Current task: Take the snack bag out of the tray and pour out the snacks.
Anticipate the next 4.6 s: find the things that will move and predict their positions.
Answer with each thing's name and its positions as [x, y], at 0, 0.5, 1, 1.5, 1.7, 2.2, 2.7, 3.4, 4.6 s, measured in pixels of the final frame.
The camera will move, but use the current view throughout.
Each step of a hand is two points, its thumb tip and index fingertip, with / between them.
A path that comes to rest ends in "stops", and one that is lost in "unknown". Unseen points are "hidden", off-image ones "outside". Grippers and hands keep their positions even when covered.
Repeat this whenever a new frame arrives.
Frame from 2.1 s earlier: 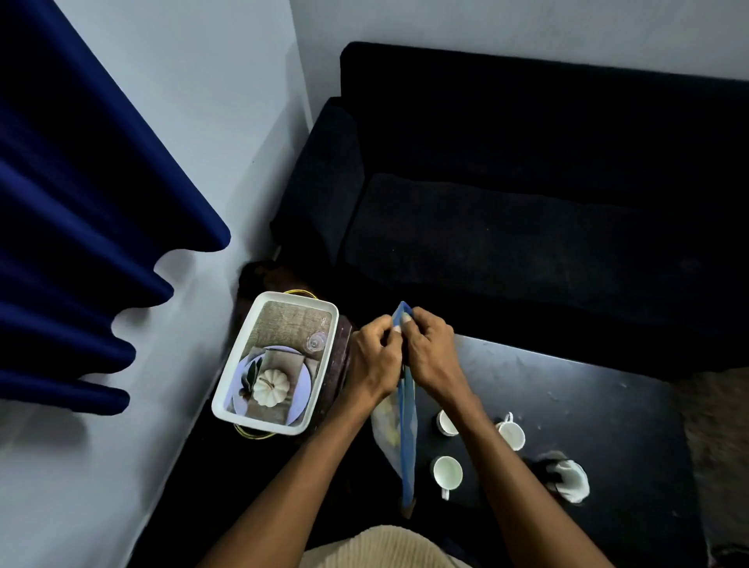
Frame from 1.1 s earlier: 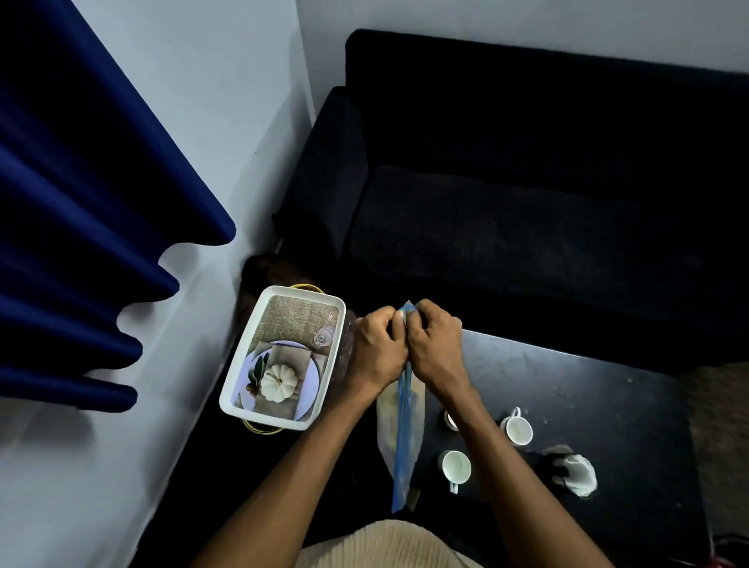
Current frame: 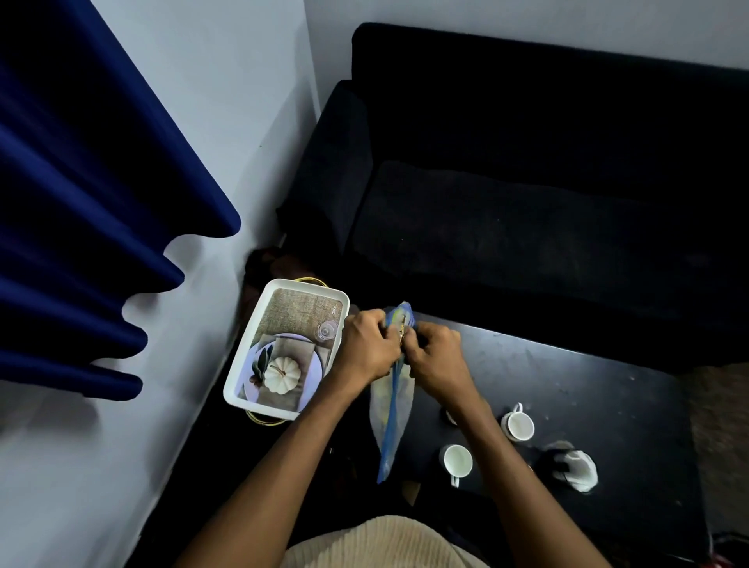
clear zip bag with blue seal: [393, 392] [389, 383] [402, 360] [379, 354] [394, 363] [393, 340] [398, 350] [416, 362] [418, 356]
yellow Zoff soya chunks packet: hidden hidden hidden hidden hidden hidden hidden [396, 387] [414, 395]
left hand: [392, 322]/[379, 339] [377, 317]/[374, 336] [366, 343]/[372, 358] [389, 351]/[381, 365] [359, 357]/[363, 371] [355, 333]/[359, 350] [365, 335]/[363, 359] [377, 400]/[380, 401] [367, 393]/[368, 390]
right hand: [408, 329]/[411, 354] [404, 356]/[408, 379] [437, 335]/[442, 356] [395, 353]/[400, 374] [422, 349]/[420, 367] [429, 372]/[434, 380] [387, 369]/[383, 362] [445, 378]/[449, 358] [425, 415]/[427, 414]

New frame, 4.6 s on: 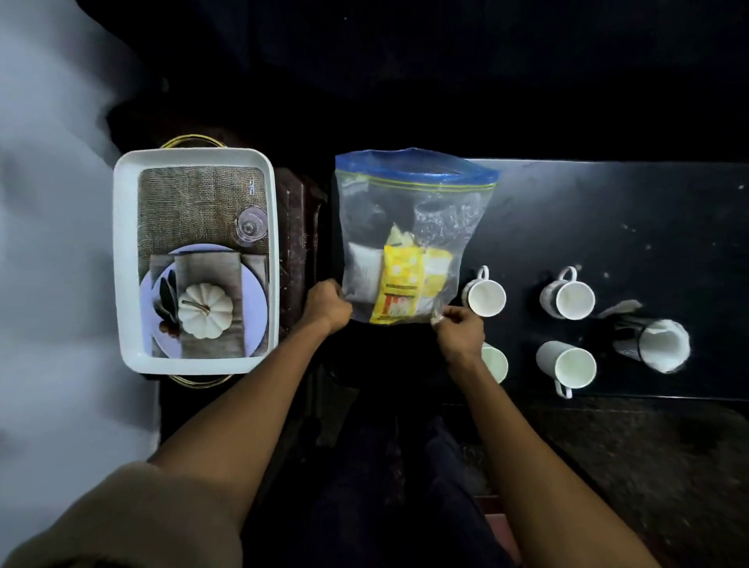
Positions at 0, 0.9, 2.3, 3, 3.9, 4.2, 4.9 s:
clear zip bag with blue seal: [408, 232] [419, 243] [455, 346] [656, 355] outside outside outside
yellow Zoff soya chunks packet: [412, 279] [418, 204] [418, 240] stops
dark red mixture snack packet: hidden [421, 231] hidden [419, 285] stops
green and white snack packet: [364, 272] [372, 222] [362, 260] stops
left hand: [342, 305]/[344, 299] [328, 271]/[328, 265] [446, 413]/[459, 404] [651, 430]/[717, 401] outside outside outside
right hand: [432, 317]/[435, 313] [512, 238]/[503, 263] [490, 424]/[523, 443] [658, 443]/[710, 341] outside outside outside

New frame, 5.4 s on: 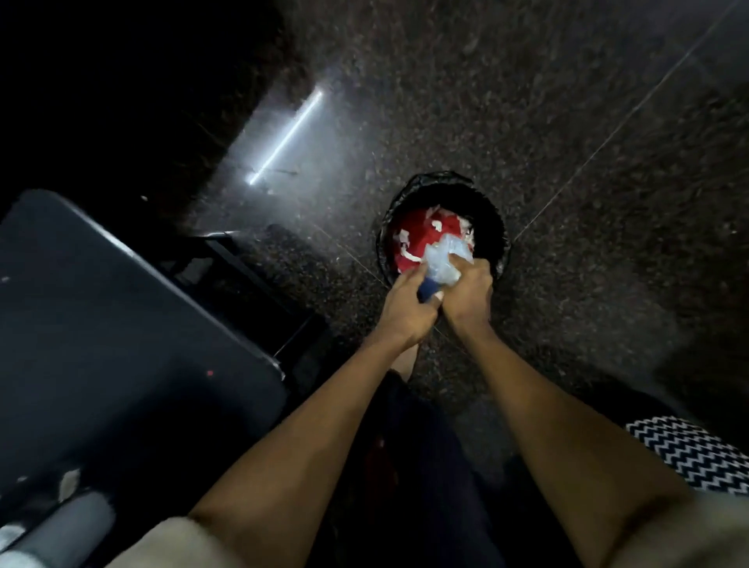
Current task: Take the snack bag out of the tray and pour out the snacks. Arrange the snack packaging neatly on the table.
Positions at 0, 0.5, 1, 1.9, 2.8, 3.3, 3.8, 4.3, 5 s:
clear zip bag with blue seal: [445, 262] [429, 229] [427, 237] stops
left hand: [439, 294]/[423, 264] [420, 271]/[416, 240] [415, 290]/[404, 240] outside outside outside outside outside outside
right hand: [446, 272]/[457, 258] [424, 246]/[430, 222] [416, 281]/[452, 229] outside outside outside outside outside outside

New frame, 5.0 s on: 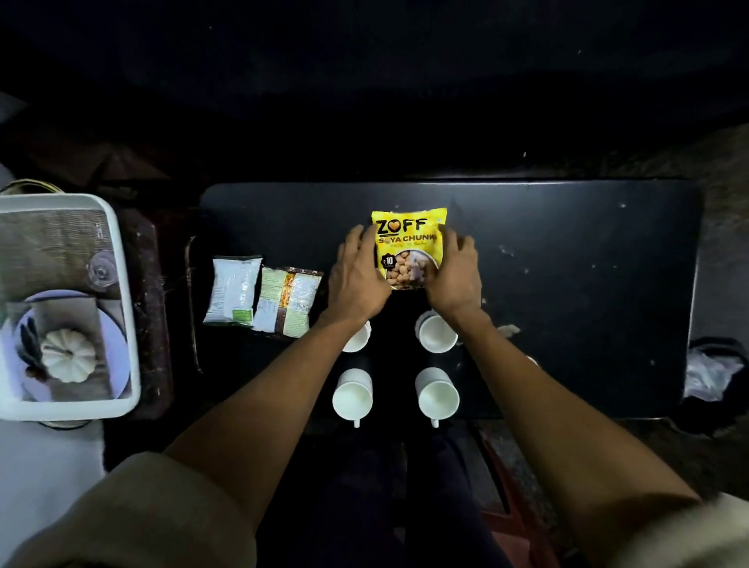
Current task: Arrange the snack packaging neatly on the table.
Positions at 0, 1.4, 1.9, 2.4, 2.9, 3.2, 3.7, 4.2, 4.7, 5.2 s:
yellow Zoff soya chunks packet: [408, 247] [383, 253] [383, 253] [383, 253] [383, 253] [383, 253] [383, 253] [383, 253] [391, 245] [397, 248]
dark red mixture snack packet: [287, 301] [287, 301] [277, 311] [269, 315] [273, 309] [311, 307] [413, 257] [485, 249] stops
left hand: [376, 275]/[371, 224] [275, 361]/[276, 326] [266, 365]/[260, 315] [260, 352]/[251, 325] [254, 358]/[255, 333] [298, 323]/[292, 308] [404, 289]/[379, 237] [448, 292]/[454, 244] [401, 292]/[401, 238] [412, 301]/[412, 242]
right hand: [422, 267]/[439, 231] [292, 349]/[294, 310] [297, 314]/[298, 303] [287, 361]/[271, 316] [278, 332]/[281, 305] [318, 313]/[309, 293] [421, 273]/[443, 239] [500, 268]/[521, 230] [492, 267]/[489, 218] [495, 273]/[496, 218]

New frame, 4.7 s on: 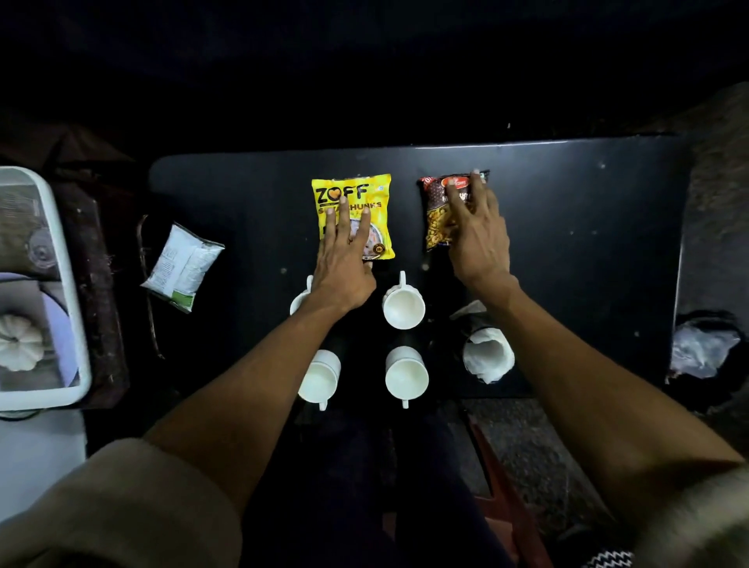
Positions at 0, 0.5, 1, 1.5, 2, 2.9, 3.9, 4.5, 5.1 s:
yellow Zoff soya chunks packet: [352, 217] [361, 221] [363, 221] [378, 212] stops
green and white snack packet: [183, 267] [183, 267] [183, 267] [177, 266] [169, 252] [232, 225] [258, 228] [244, 225] [252, 213]
left hand: [364, 267]/[361, 207] [377, 276]/[373, 211] [343, 268]/[327, 200] [223, 301]/[188, 255] [194, 288]/[170, 250] [203, 227]/[221, 223] [240, 259]/[226, 227] [234, 270]/[223, 238] [238, 261]/[231, 212]
right hand: [461, 237]/[455, 183] [466, 243]/[464, 183] [388, 250]/[382, 190] [340, 249]/[320, 196] [262, 251]/[251, 197] [219, 258]/[236, 225] [260, 255]/[270, 209] [239, 235]/[248, 206] [262, 245]/[261, 202]

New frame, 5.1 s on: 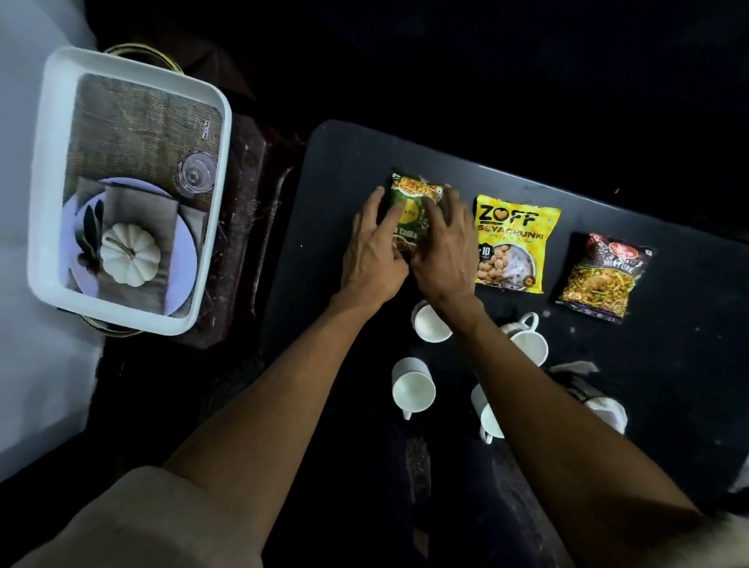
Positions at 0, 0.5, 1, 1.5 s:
green and white snack packet: [413, 208] [419, 209] [426, 204] [429, 204]
left hand: [389, 252]/[400, 202] [417, 265]/[434, 206] [425, 262]/[443, 199] [427, 264]/[442, 200]
right hand: [415, 244]/[430, 202] [508, 284]/[514, 229] [533, 283]/[550, 230] [593, 299]/[622, 253]

